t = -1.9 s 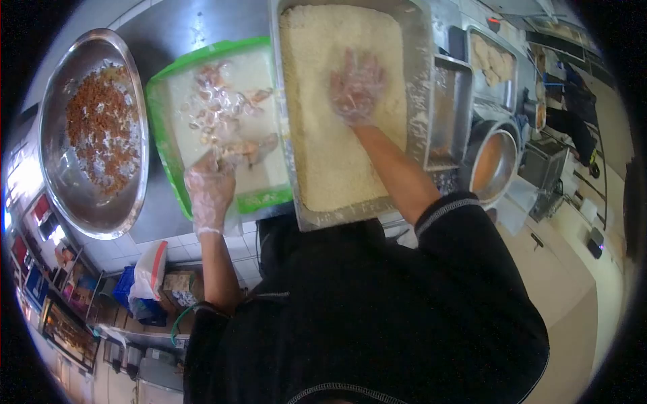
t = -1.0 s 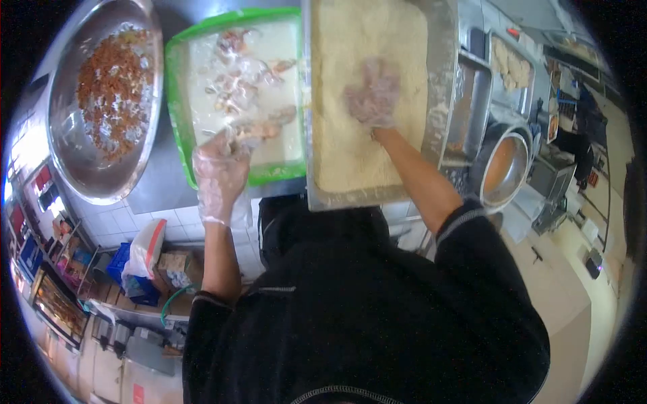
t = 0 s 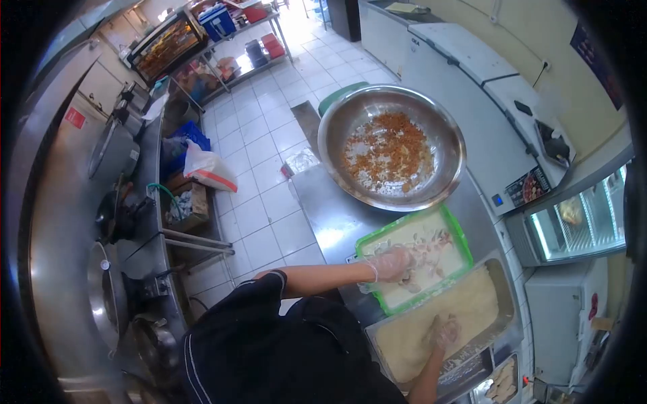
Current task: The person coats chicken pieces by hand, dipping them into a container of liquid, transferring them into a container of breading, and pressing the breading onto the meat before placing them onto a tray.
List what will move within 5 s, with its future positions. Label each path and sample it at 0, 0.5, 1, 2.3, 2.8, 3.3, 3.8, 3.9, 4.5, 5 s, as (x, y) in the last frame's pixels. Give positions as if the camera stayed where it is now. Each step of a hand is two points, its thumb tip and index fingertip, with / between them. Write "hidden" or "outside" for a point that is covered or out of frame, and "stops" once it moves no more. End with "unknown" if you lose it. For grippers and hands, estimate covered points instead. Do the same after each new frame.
breaded chicken piece: hidden (440, 326) (447, 344) (510, 386) hidden hidden hidden hidden hidden hidden
chicken piece: (404, 277) (407, 278) (406, 279) (426, 312) (455, 320) (441, 329) (448, 325) stops
left hand: (401, 273)/(399, 267) (407, 278)/(410, 269) (405, 287)/(403, 274) (439, 330)/(437, 329) (465, 338)/(464, 340) (447, 335)/(450, 334) (469, 305)/(483, 296) (459, 288)/(471, 273) (411, 288)/(410, 286) (412, 290)/(411, 289)
right hand: (438, 321)/(449, 318) (429, 327)/(442, 320) (450, 342)/(456, 336) (510, 387)/(512, 376) (400, 352)/(388, 343) (463, 361)/(463, 351) (421, 326)/(428, 319) (432, 309)/(441, 303) (415, 321)/(413, 314) (435, 348)/(427, 341)

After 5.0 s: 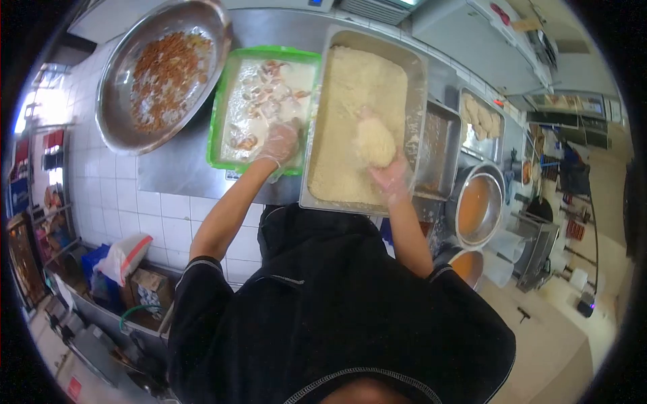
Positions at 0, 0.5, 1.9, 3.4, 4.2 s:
chicken piece: hidden (290, 136) (292, 121) (287, 122) (283, 123)
left hand: (294, 133)/(293, 133) (293, 135)/(287, 134) (299, 122)/(293, 111) (287, 121)/(297, 105) (287, 119)/(289, 113)
right hand: (379, 149)/(366, 151) (322, 141)/(323, 128) (347, 134)/(340, 131) (328, 174)/(323, 153) (350, 171)/(377, 161)

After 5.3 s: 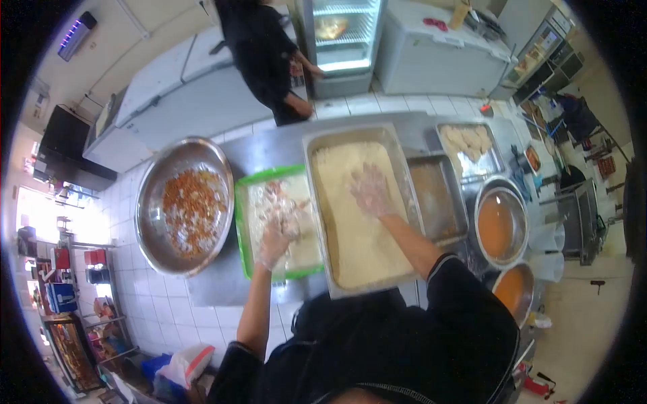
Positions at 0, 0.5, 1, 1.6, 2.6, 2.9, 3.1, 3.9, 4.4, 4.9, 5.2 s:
chicken piece: hidden hidden hidden hidden hidden hidden hidden (371, 219) (366, 196) (461, 146) (468, 159)
chicken piece: (288, 227) (287, 229) (297, 229) (292, 238) (283, 232) (282, 231) (285, 232) (287, 228) (288, 225) (336, 218) (355, 219)
left hand: (296, 235)/(286, 213) (293, 234)/(289, 220) (298, 228)/(292, 216) (294, 233)/(290, 220) (278, 236)/(276, 222) (285, 224)/(283, 211) (288, 226)/(286, 213) (287, 232)/(285, 220) (298, 229)/(287, 222) (354, 213)/(349, 205) (377, 210)/(366, 200)
right hand: (352, 190)/(357, 175) (352, 202)/(358, 179) (340, 199)/(346, 180) (341, 193)/(347, 180) (342, 202)/(347, 186) (342, 212)/(352, 195) (344, 210)/(358, 194) (365, 228)/(369, 217) (367, 202)/(369, 193) (461, 152)/(460, 140) (472, 150)/(471, 138)

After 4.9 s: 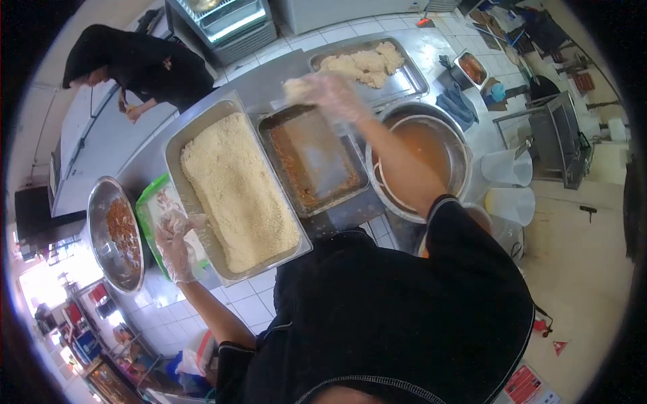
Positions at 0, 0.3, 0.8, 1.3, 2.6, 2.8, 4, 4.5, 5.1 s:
chicken piece: (300, 90) (356, 90) hidden hidden hidden hidden hidden hidden hidden
chicken piece: (186, 223) (206, 215) (210, 197) (199, 195) (236, 186) (236, 186) (236, 186) (236, 186) hidden
left hand: (181, 223)/(178, 215) (203, 210)/(195, 202) (206, 202)/(204, 196) (190, 212)/(189, 208) (169, 264)/(149, 234) (170, 266)/(149, 242) (167, 241)/(148, 231) (156, 247)/(143, 240) (159, 244)/(146, 236)
right hand: (299, 98)/(299, 82) (357, 77)/(357, 62) (267, 186)/(264, 176) (225, 213)/(226, 214) (214, 230)/(211, 218) (220, 239)/(218, 229) (246, 201)/(247, 180) (238, 204)/(244, 190) (245, 231)/(255, 203)

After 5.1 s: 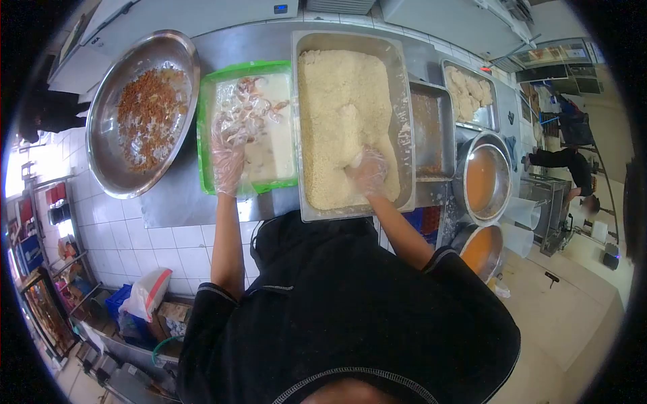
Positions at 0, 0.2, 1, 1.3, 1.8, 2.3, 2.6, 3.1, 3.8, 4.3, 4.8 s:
chicken piece: hidden hidden hidden hidden hidden (280, 110) (279, 102) (264, 122) (263, 128) stops
left hand: (246, 133)/(224, 115) (241, 132)/(219, 115) (247, 126)/(227, 107) (244, 124)/(241, 108) (277, 107)/(275, 105) (283, 111)/(280, 110) (271, 97)/(280, 92) (262, 126)/(267, 113) (257, 130)/(257, 120) (257, 127)/(255, 120) (257, 134)/(252, 128)
right hand: (344, 168)/(366, 146) (353, 160)/(366, 145) (353, 166)/(365, 156) (340, 112)/(362, 107) (341, 181)/(369, 157) (348, 165)/(357, 160) (342, 128)/(357, 114) (338, 114)/(353, 98) (333, 102)/(350, 88) (353, 99)/(362, 81) (346, 105)/(359, 86)

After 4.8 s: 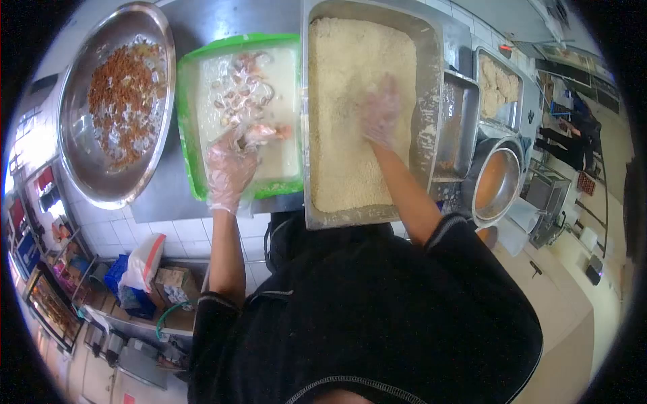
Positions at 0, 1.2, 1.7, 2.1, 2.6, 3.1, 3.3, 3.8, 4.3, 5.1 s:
chicken piece: hidden hidden hidden hidden hidden (354, 116) (363, 110) (432, 125) (543, 123) (519, 100)
chicken piece: (263, 133) (259, 151) (257, 154) (268, 157) (275, 171) (271, 183) (268, 182) (260, 169) (306, 143) (380, 144)
left hand: (255, 140)/(249, 129) (252, 158)/(246, 146) (253, 161)/(247, 151) (263, 161)/(258, 150) (277, 174)/(269, 161) (273, 183)/(268, 173) (265, 182)/(260, 172) (250, 171)/(245, 157) (297, 150)/(287, 137) (381, 148)/(372, 138)
right hand: (364, 92)/(384, 73) (359, 74)/(386, 60) (348, 91)/(373, 75) (341, 108)/(366, 87) (356, 112)/(377, 111) (343, 121)/(359, 102) (352, 114)/(364, 97) (423, 128)/(432, 113) (538, 122)/(539, 114) (516, 101)/(511, 90)

